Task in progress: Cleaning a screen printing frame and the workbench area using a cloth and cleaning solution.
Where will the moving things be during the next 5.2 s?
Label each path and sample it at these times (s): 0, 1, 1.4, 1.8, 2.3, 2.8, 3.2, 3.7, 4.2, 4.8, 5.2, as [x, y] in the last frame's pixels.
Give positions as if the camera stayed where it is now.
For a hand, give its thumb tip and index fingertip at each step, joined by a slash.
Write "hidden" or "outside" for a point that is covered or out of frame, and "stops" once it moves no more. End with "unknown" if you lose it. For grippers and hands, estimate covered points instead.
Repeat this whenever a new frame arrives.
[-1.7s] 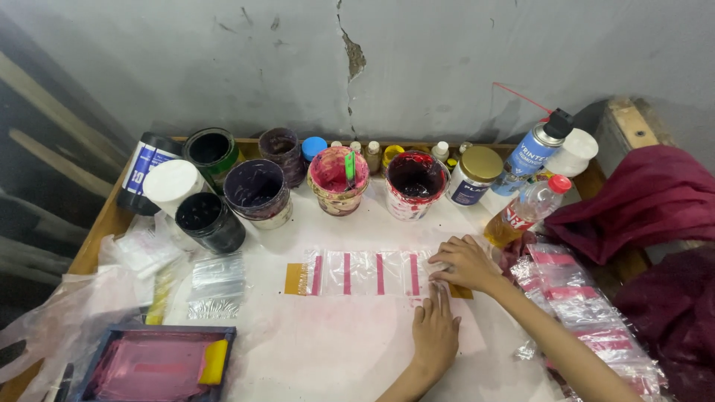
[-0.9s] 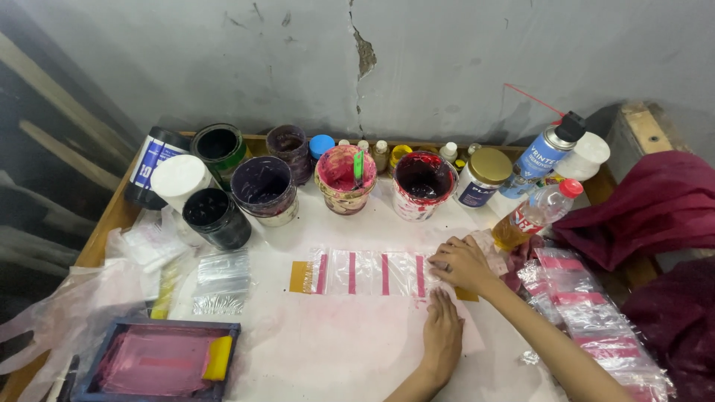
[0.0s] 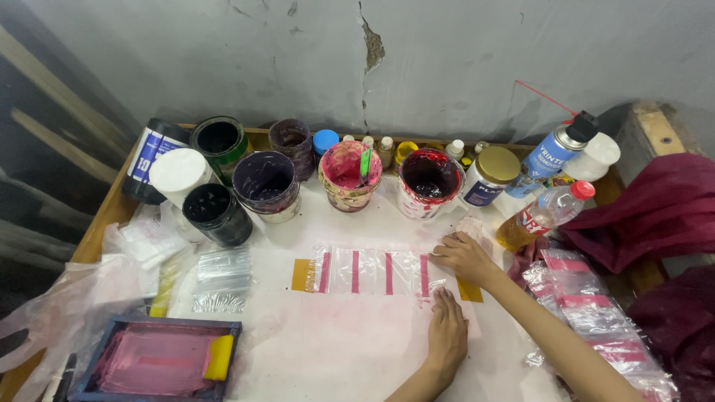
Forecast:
ink-stained pale cloth: [471, 232] [470, 229] [471, 225] [471, 230] [466, 229] [470, 230] [493, 268] [489, 276] [483, 273] stops
left hand: [465, 317]/[450, 291] [467, 318]/[451, 292] [465, 317]/[451, 291] [464, 309]/[448, 281] [404, 274]/[401, 255] [401, 273]/[401, 257] [413, 265]/[424, 252] [440, 255]/[436, 241] stops
right hand: [443, 253]/[431, 258] [436, 245]/[426, 245] [432, 246]/[420, 245] [428, 254]/[419, 252] [423, 253]/[422, 251] [435, 250]/[434, 253] [452, 282]/[447, 276] [446, 288]/[441, 279] [441, 290]/[439, 286] stops

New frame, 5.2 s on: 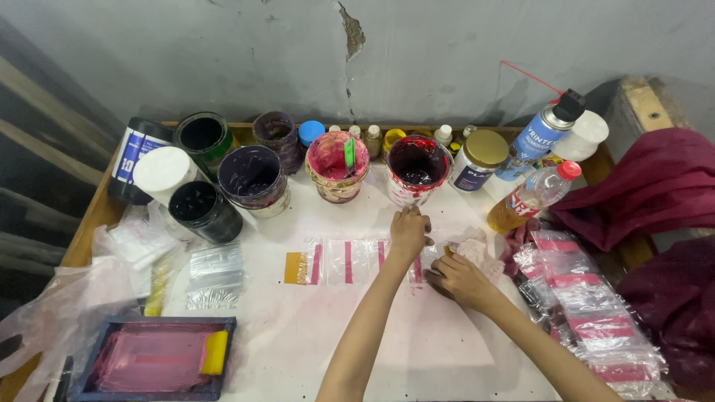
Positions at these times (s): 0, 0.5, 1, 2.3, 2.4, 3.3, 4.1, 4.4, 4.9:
ink-stained pale cloth: [473, 260] [471, 258] [469, 254] [466, 257] [466, 257] [477, 295] [453, 314] [460, 324] [460, 326]
left hand: [431, 243]/[427, 231] [432, 242]/[427, 231] [433, 243]/[427, 231] [432, 243]/[427, 231] [432, 242]/[426, 234] [432, 238]/[427, 231] [411, 245]/[411, 224] stops
right hand: [431, 279]/[431, 277] [436, 284]/[437, 285] [432, 274]/[431, 270] [434, 284]/[433, 282] [433, 286]/[433, 284] [424, 291]/[419, 284] [411, 299]/[411, 287] [419, 311]/[413, 294] [408, 305]/[410, 291]

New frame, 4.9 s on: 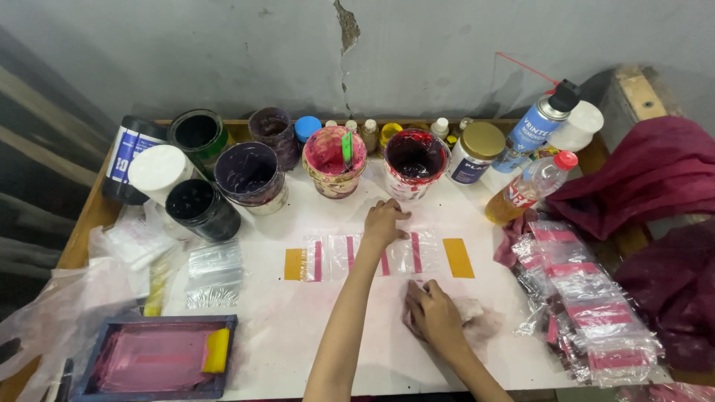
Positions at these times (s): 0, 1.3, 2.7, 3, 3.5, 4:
right hand: [409, 299]/[410, 285] [420, 299]/[402, 289] [410, 311]/[411, 280] [405, 298]/[408, 270] [408, 318]/[405, 283] [430, 296]/[422, 280]

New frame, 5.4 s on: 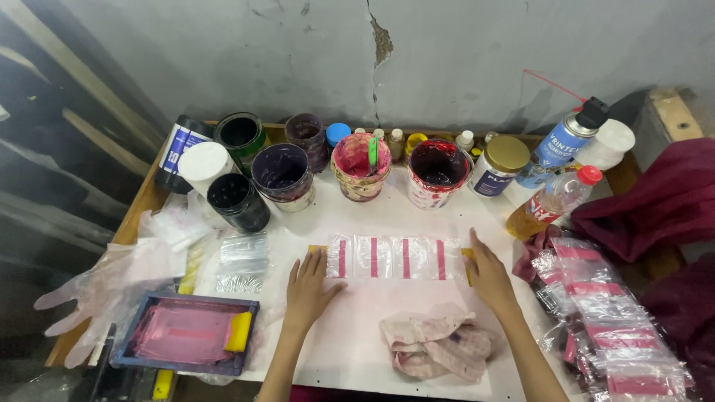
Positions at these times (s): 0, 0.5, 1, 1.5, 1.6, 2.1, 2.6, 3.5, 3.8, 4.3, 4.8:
clear plastic bag strip with pink stripes: [390, 258] [389, 258] [394, 246] [434, 246] [457, 252] [589, 308] [599, 312] [588, 322] [596, 324] [606, 309] [606, 309]
left hand: [346, 284]/[324, 254] [331, 235]/[329, 232] [332, 226]/[331, 227] [380, 197]/[380, 193] [407, 187]/[406, 184] [603, 207]/[597, 208] [618, 222]/[604, 231] [594, 237]/[592, 227] [603, 236]/[599, 229] [678, 252]/[678, 252] [414, 275]/[417, 244]
right hand: [466, 258]/[472, 230] [456, 240]/[456, 238] [476, 241]/[473, 240] [536, 268]/[533, 262] [557, 292]/[550, 279] outside/[654, 394] outside/[667, 396] outside outside [707, 382]/outside [416, 269]/[408, 227]

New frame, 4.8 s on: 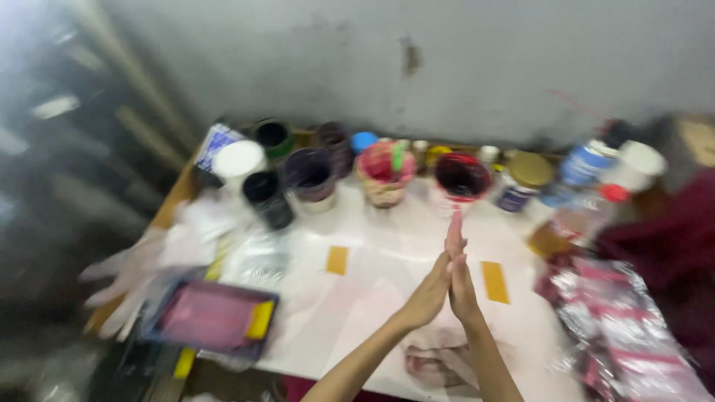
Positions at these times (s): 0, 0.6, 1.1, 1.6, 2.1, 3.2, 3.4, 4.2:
plain clear plastic bag strip: hidden hidden [281, 239] [282, 235] [425, 271] [434, 274] [431, 271] [438, 270]
left hand: [453, 261]/[458, 237] [259, 300]/[222, 274] [264, 285]/[267, 270] [311, 261]/[258, 234] [359, 250]/[359, 254] [434, 275]/[434, 248] [434, 279]/[435, 254] [409, 269]/[408, 240]
right hand: [456, 257]/[453, 220] [299, 258]/[294, 249] [293, 249]/[294, 247] [327, 227]/[323, 231] [500, 267]/[499, 267] [442, 279]/[450, 254] [437, 279]/[449, 259] [478, 292]/[501, 270]

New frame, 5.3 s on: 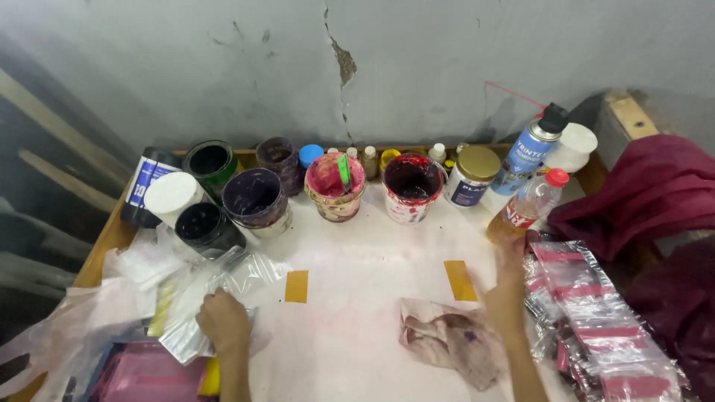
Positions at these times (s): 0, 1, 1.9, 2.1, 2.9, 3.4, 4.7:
ink-stained pale cloth: [452, 338] [452, 338] [452, 338] [452, 338] [452, 338] [410, 316] [445, 261]
red-capped bottle of amber liquid: [525, 209] [459, 263] [435, 263] [442, 254] [519, 199] stops
plain clear plastic bag strip: [235, 279] [231, 264] stops
left hand: [224, 300]/[222, 295] [354, 314]/[354, 308] [344, 314]/[347, 314] [345, 315]/[347, 315] [357, 296]/[350, 306] [375, 288]/[371, 292] [291, 362]/[290, 358]
right hand: [461, 274]/[502, 241] [455, 267]/[447, 250] [427, 265]/[416, 257] [434, 260]/[430, 249] [505, 235]/[526, 224] [403, 287]/[397, 278] [412, 265]/[413, 253]

